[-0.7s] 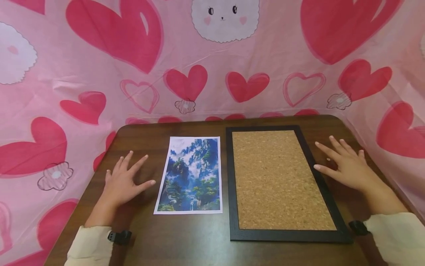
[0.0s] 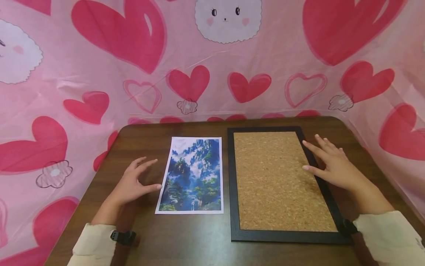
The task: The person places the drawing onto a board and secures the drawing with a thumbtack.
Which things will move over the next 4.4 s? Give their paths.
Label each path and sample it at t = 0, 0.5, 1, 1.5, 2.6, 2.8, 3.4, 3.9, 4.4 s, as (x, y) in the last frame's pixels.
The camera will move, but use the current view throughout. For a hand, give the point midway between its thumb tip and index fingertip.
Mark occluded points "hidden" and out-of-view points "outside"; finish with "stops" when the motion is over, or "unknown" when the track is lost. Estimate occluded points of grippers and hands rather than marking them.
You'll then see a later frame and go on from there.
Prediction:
landscape drawing on white-bordered paper: (193, 174) (193, 174) (193, 174) (193, 175) (192, 174) (191, 172) (189, 166) stops
left hand: (155, 175) (159, 176) (164, 176) (168, 174) (165, 173) (163, 173) (159, 168) stops
right hand: (309, 157) (297, 156) (284, 158) (273, 159) (254, 165) (252, 165) (247, 160) (233, 161) (223, 167)

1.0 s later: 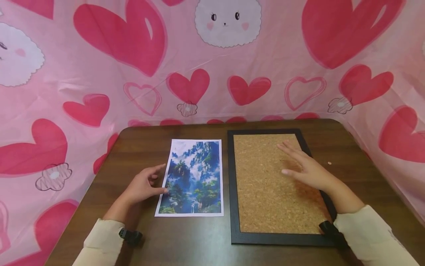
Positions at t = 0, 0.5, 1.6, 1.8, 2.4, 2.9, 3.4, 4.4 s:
landscape drawing on white-bordered paper: (193, 177) (193, 177) (192, 176) (191, 175) (189, 168) (190, 166) (189, 165) (219, 177)
left hand: (164, 178) (168, 176) (165, 175) (163, 176) (159, 170) (160, 169) (160, 167) (188, 177)
right hand: (283, 160) (273, 161) (254, 167) (252, 167) (247, 163) (233, 163) (223, 169) (250, 176)

